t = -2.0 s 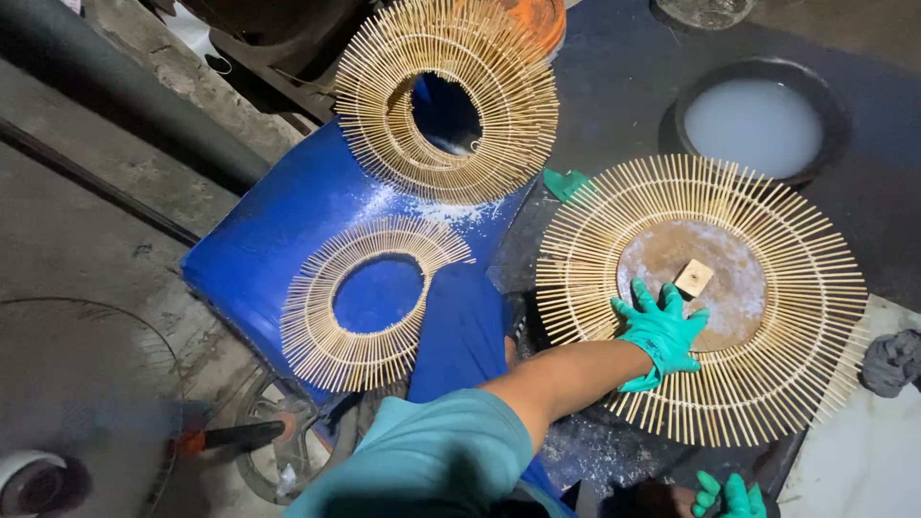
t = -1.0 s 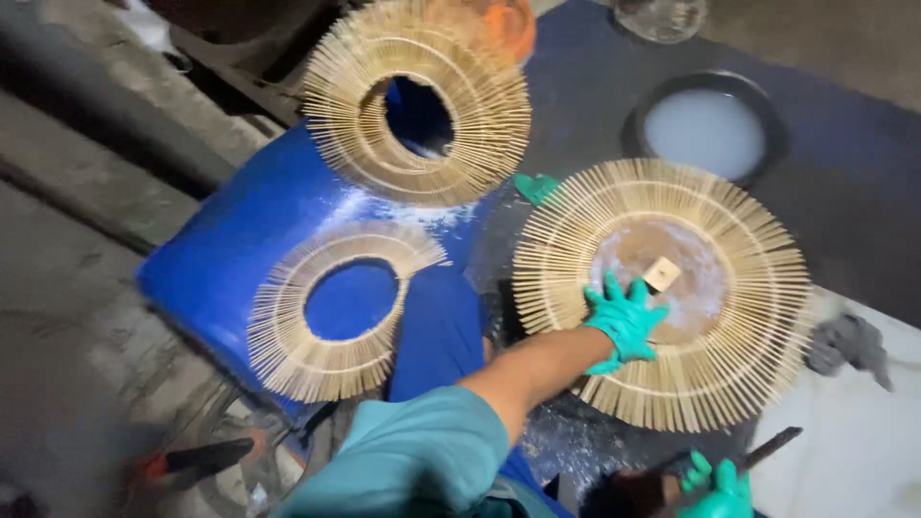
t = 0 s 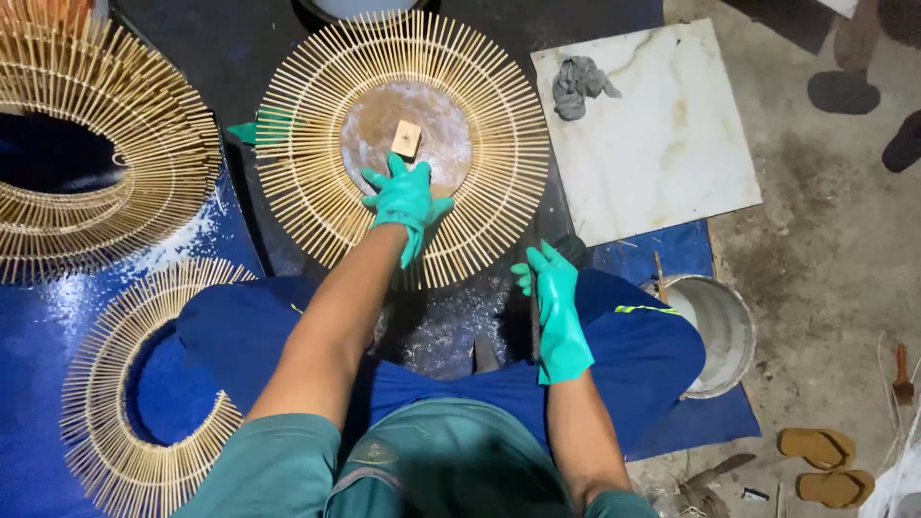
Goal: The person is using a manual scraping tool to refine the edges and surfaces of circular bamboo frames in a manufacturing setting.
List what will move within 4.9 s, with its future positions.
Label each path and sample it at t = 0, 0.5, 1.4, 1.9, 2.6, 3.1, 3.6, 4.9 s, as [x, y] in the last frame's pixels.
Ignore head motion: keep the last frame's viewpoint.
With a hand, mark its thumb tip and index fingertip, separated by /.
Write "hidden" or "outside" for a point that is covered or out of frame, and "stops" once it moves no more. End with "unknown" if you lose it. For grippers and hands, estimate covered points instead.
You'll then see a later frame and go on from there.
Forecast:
smaller bamboo sunburst frame: [404, 141] [410, 143] [424, 148] [432, 144] [424, 136] [418, 152] [552, 91] hidden
long dark metal scraping blade: [535, 305] [541, 302] [551, 294] [565, 285] [503, 96] [483, 117] [672, 139] [647, 205]
round wooden turntable with center block: [406, 140] [413, 138] [436, 150] [434, 150] [474, 185] stops
left hand: [452, 208]/[430, 175] [445, 209]/[427, 176] [426, 207]/[402, 181] [385, 209]/[368, 194] [344, 212]/[343, 203] [329, 230]/[330, 221] [397, 172]/[399, 170] [229, 261]/[192, 256]
right hand: [527, 250]/[526, 239] [539, 244]/[541, 232] [558, 237]/[570, 226] [560, 233]/[569, 219] [461, 112]/[472, 88] [455, 139]/[456, 117] [674, 128]/[651, 120] [577, 107]/[552, 114]

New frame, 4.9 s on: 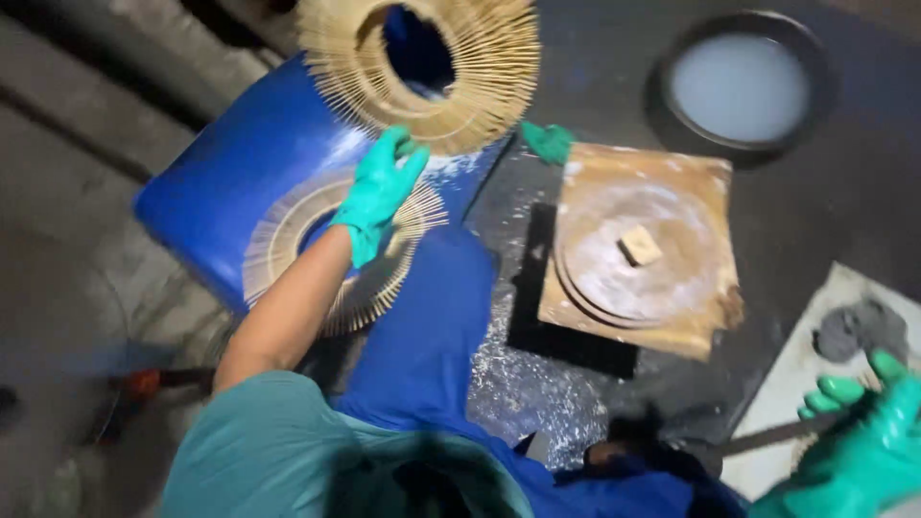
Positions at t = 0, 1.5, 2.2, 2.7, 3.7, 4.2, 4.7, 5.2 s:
larger bamboo sunburst frame: [343, 248] [312, 14] outside outside [669, 254] [637, 246] [640, 250] [643, 257]
long dark metal scraping blade: [806, 427] [800, 374] [776, 401] [761, 417] [893, 468] [821, 387] [819, 387] [812, 419]
round wooden turntable with center block: [639, 248] [639, 248] [639, 248] [639, 248] [639, 248] [639, 248] [639, 248] [692, 264]
left hand: [424, 156]/[407, 134] [380, 215]/[359, 152] outside/[868, 490] outside [435, 99]/[517, 131] [494, 178]/[493, 172] [500, 175]/[499, 172] [680, 293]/[721, 234]
right hand: [827, 279]/[791, 263] [879, 329]/[837, 301] [893, 416]/[895, 377] [844, 394]/[798, 362] [847, 440]/[840, 437] [784, 366]/[783, 377] [788, 368]/[787, 374] [789, 398]/[782, 402]

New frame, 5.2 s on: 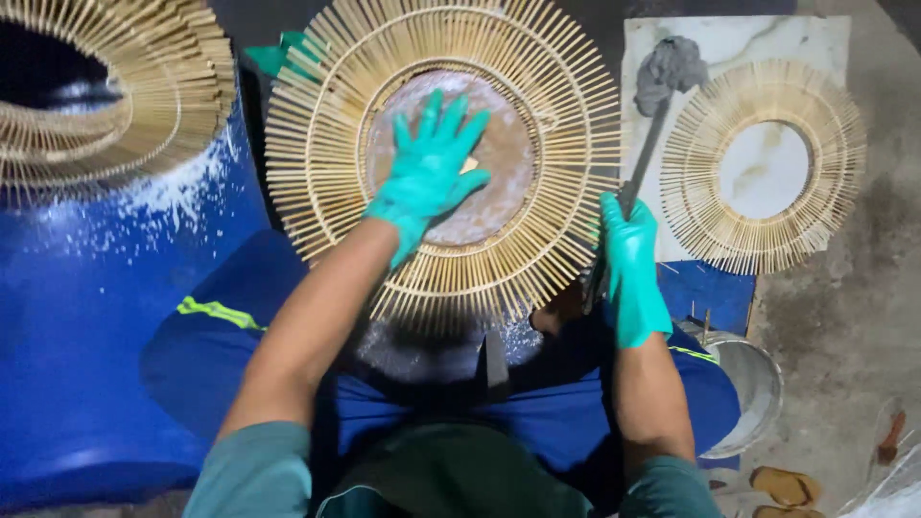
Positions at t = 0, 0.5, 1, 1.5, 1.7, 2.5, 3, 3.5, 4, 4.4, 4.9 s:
larger bamboo sunburst frame: [448, 155] [452, 148] [453, 145] [449, 151] [447, 158] [433, 147] [454, 149] [437, 138] [443, 146] [445, 145] [453, 139]
long dark metal scraping blade: [627, 199] [636, 208] [622, 210] [613, 212] [612, 215] [671, 250] [560, 278] [576, 325] [583, 321] [577, 315] [576, 326]
round wooden turntable with center block: [458, 161] [486, 155] [465, 159] [464, 163] [465, 165] [444, 157] [459, 158] [443, 145] [448, 153] [452, 150] [460, 143]
left hand: [486, 172]/[481, 103] [510, 183]/[508, 105] [478, 232]/[432, 154] [472, 234]/[432, 150] [486, 181]/[468, 112] [456, 209]/[418, 120] [472, 216]/[427, 129] [473, 199]/[412, 113] [450, 208]/[426, 111] [472, 197]/[424, 109] [446, 202]/[440, 110]
right hand: [606, 195]/[605, 199] [598, 206]/[608, 203] [597, 202]/[605, 202] [590, 206]/[616, 206] [588, 210]/[615, 210] [678, 250]/[662, 230] [561, 250]/[550, 234] [580, 283]/[564, 276] [587, 292]/[574, 277] [583, 290]/[567, 274] [589, 302]/[576, 288]

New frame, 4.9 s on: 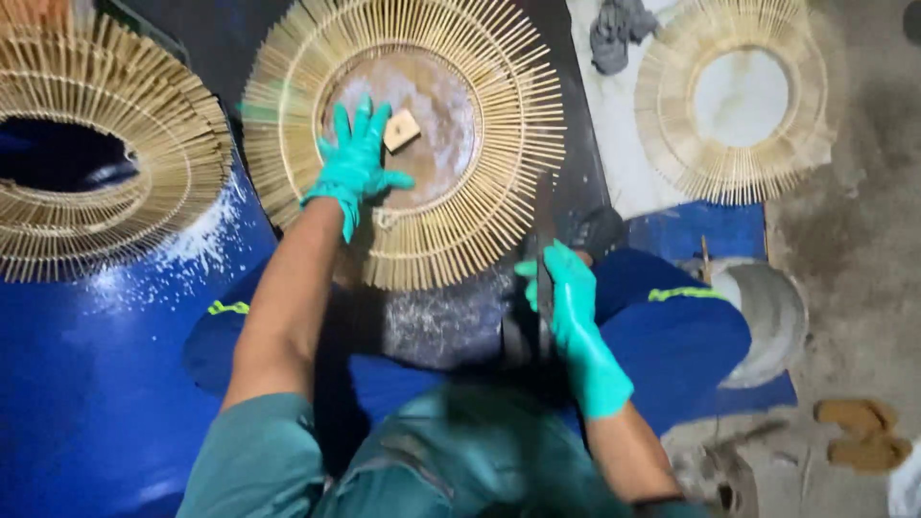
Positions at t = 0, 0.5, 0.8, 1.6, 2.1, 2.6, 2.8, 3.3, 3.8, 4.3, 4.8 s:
larger bamboo sunburst frame: [399, 129] [395, 119] [399, 125] [383, 106] [390, 126] [382, 114] [374, 128] [397, 179] [397, 178] [391, 146] [402, 154]
long dark metal scraping blade: [544, 273] [535, 277] [538, 274] [813, 294] [744, 272] stops
round wooden turntable with center block: [400, 129] [396, 120] [399, 126] [380, 110] [381, 128] [373, 115] stops
left hand: [406, 188]/[382, 107] [420, 179]/[370, 101] [420, 180]/[368, 103] [419, 164]/[352, 100] [370, 148]/[331, 114] [229, 131]/[215, 133] [262, 219]/[258, 218] [308, 122]/[296, 97] [361, 54]/[348, 54] [350, 7]/[333, 6] [362, 20]/[341, 24]
right hand: [553, 249]/[541, 241] [548, 247]/[541, 234] [539, 245]/[528, 231] [800, 283]/[836, 280] [780, 251]/[814, 245] [547, 120]/[543, 129] [535, 85]/[536, 94] [505, 53]/[512, 67] [362, 53]/[389, 42] [350, 13]/[378, 9] [358, 20]/[388, 20]

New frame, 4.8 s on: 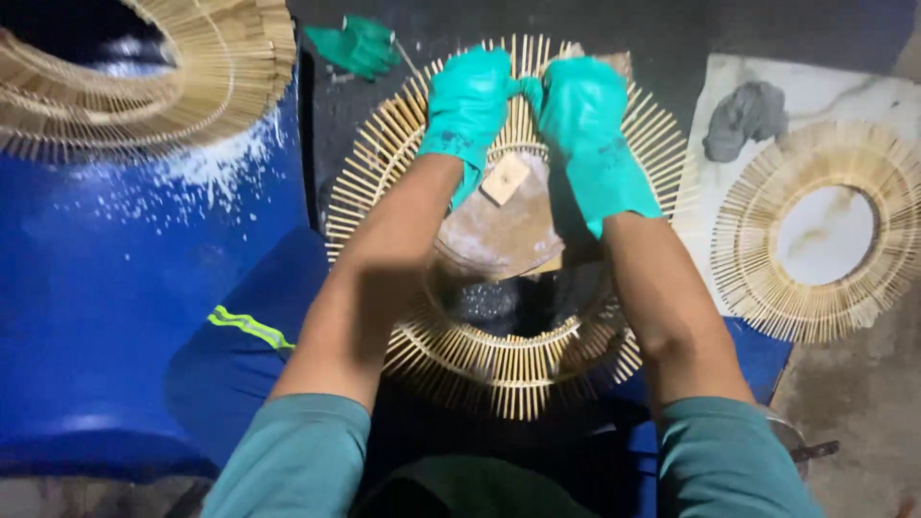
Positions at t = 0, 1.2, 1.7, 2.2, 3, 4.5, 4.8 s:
larger bamboo sunburst frame: [507, 233] [492, 236] [487, 230] [491, 239] [534, 185] [559, 193] [534, 187]
round wooden turntable with center block: [505, 178] [484, 196] [513, 189] stops
left hand: [522, 77]/[495, 71] [487, 119]/[481, 99] [478, 90]/[476, 91] [455, 100]/[454, 96] [368, 131]/[388, 138] [362, 212]/[376, 228] [344, 211]/[366, 221]
right hand: [522, 83]/[553, 94] [660, 254]/[675, 258] [493, 107]/[523, 110] [585, 106]/[608, 80] [648, 294]/[622, 299] [714, 315]/[686, 287] [680, 294]/[659, 275]

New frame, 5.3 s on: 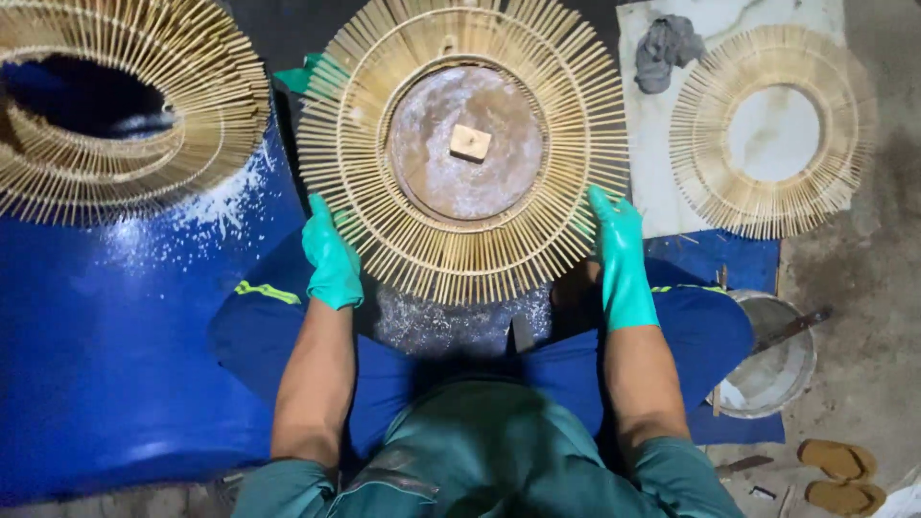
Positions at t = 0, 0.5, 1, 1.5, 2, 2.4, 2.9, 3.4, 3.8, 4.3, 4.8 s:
larger bamboo sunburst frame: [465, 144] [470, 140] [472, 156] [477, 139] [476, 111] [454, 113] [466, 105] [456, 130] [456, 131] [463, 132] [466, 144]
long dark metal scraping blade: [780, 335] [780, 335] [780, 335] [780, 335] [762, 340] [754, 319] [785, 339] [881, 332] [630, 309] [600, 301] [602, 319]
round wooden turntable with center block: [469, 142] [469, 142] [476, 152] [474, 143] [468, 114] [451, 110] [465, 103] [457, 121] [462, 116] [470, 121] [470, 128]
left hand: [311, 197]/[337, 200] [335, 194]/[338, 196] [505, 160]/[485, 90] [515, 175]/[464, 102] [494, 182]/[449, 100] [478, 172]/[420, 90] [489, 169]/[443, 91] [491, 170]/[428, 100] [483, 174]/[438, 93] [482, 180]/[449, 99] [481, 189]/[450, 104]
right hand: [594, 193]/[592, 194] [593, 186]/[592, 185] [591, 210]/[592, 217] [646, 234]/[646, 230] [753, 335]/[766, 355] [731, 306]/[732, 315] [788, 327]/[790, 329] [803, 286]/[794, 279] [573, 263]/[569, 243] [564, 264]/[561, 245] [543, 274]/[537, 253]

